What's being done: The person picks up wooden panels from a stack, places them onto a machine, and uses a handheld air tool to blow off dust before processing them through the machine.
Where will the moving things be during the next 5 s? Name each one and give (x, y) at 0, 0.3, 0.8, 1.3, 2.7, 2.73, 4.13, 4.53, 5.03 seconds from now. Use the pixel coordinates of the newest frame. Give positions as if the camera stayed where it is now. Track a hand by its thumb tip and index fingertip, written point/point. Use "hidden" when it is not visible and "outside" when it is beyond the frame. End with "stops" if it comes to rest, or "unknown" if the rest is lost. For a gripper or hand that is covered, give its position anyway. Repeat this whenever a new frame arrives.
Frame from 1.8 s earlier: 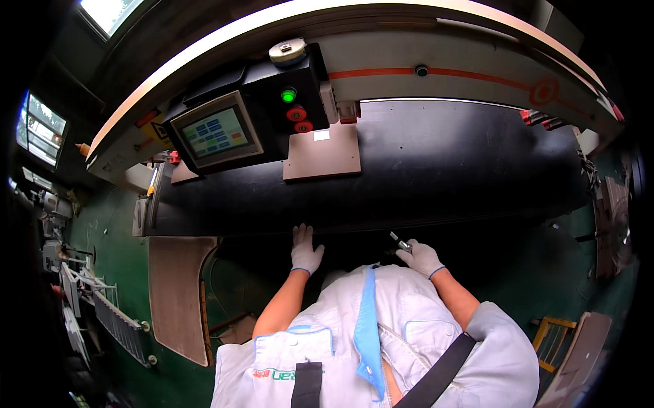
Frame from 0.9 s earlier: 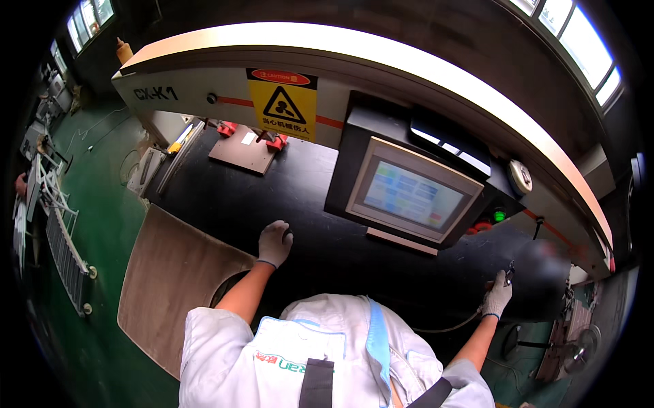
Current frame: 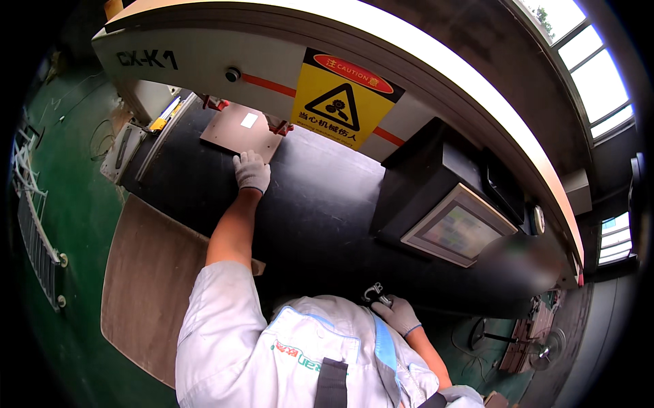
air blow gun with hose: (380, 297) (385, 288) (390, 292) (380, 304) (372, 293) (373, 293) (431, 290) (438, 290) (406, 315)
small square wooden panel with label: (241, 133) (239, 132) (242, 132) (262, 163) (239, 133) stops
left hand: (267, 167)/(256, 159) (269, 164)/(256, 153) (266, 168)/(252, 154) (258, 207)/(250, 178) (275, 166)/(265, 148) (274, 166)/(265, 148) (310, 287)/(294, 271) (304, 339)/(292, 336) (298, 290)/(297, 288)
right hand: (376, 305)/(383, 308) (376, 294)/(383, 301) (381, 298)/(386, 304) (371, 308)/(377, 310) (362, 298)/(372, 297) (362, 297)/(372, 296) (427, 291)/(420, 302) (441, 286)/(430, 296) (403, 321)/(402, 325)

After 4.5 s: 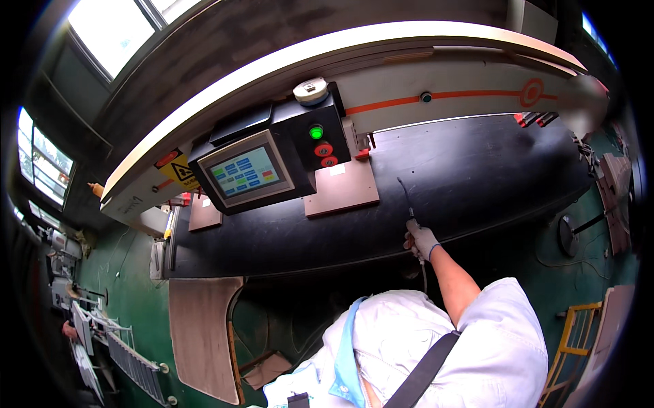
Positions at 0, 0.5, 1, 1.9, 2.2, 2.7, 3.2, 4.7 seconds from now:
air blow gun with hose: (413, 224) (412, 269) (399, 278) (388, 302) (377, 292) (366, 231) (345, 228) (405, 294)
left hand: (331, 335)/(326, 337) (288, 290)/(290, 289) (160, 198)/(156, 199) (159, 184)/(159, 183) (157, 187)/(158, 187) (160, 184)/(162, 183) (238, 210)/(239, 206) (359, 214)/(355, 194)
right hand: (411, 219)/(409, 235) (409, 276)/(418, 281) (388, 281)/(396, 290) (373, 303)/(377, 316) (367, 293)/(371, 306) (359, 238)/(379, 239) (342, 239)/(357, 237) (395, 300)/(397, 310)

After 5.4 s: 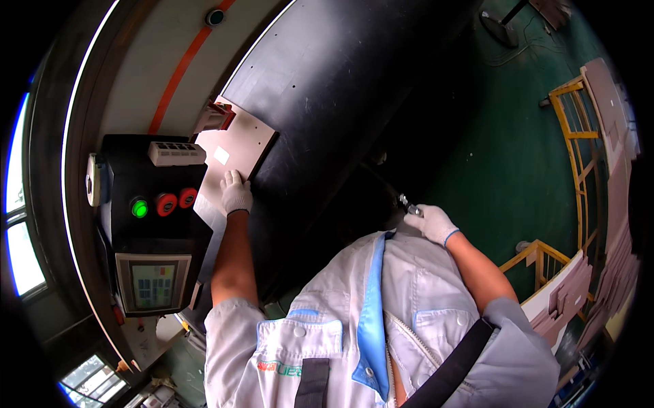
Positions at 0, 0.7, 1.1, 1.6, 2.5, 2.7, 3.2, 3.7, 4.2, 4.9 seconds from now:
air blow gun with hose: (410, 206) (394, 223) (331, 232) (290, 222) (289, 218) (290, 218) (298, 234) (302, 227) (336, 245) (331, 248)
rectangular wooden panel with label: (231, 161) (249, 154) hidden hidden hidden hidden hidden hidden hidden hidden
left hand: (247, 183)/(234, 170) (262, 181)/(247, 171) (255, 268)/(238, 271) (251, 289)/(238, 292) (252, 289)/(238, 292) (252, 289)/(238, 292) (251, 289)/(239, 291) (213, 270)/(200, 273) (204, 270)/(197, 270) (202, 266)/(199, 262)
right hand: (406, 218)/(415, 222) (395, 237)/(411, 227) (331, 246)/(348, 230) (291, 227)/(313, 231) (289, 223)/(310, 230) (290, 222)/(310, 230) (299, 239)/(318, 237) (308, 237)/(323, 235) (338, 254)/(345, 243) (326, 261)/(343, 250)

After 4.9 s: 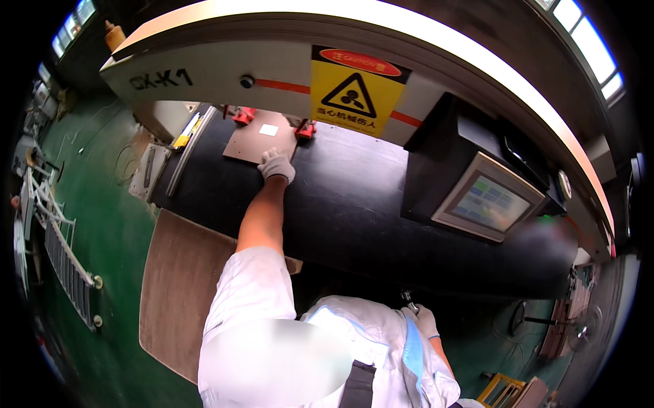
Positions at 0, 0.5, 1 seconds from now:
air blow gun with hose: (411, 304) (523, 260) (543, 257)
small square wooden panel with label: (262, 138) (254, 145) (285, 154)
left hand: (285, 166)/(283, 158) (270, 165)/(271, 158) (278, 192)/(278, 184)
right hand: (402, 307)/(407, 312) (518, 259)/(508, 268) (538, 256)/(531, 269)

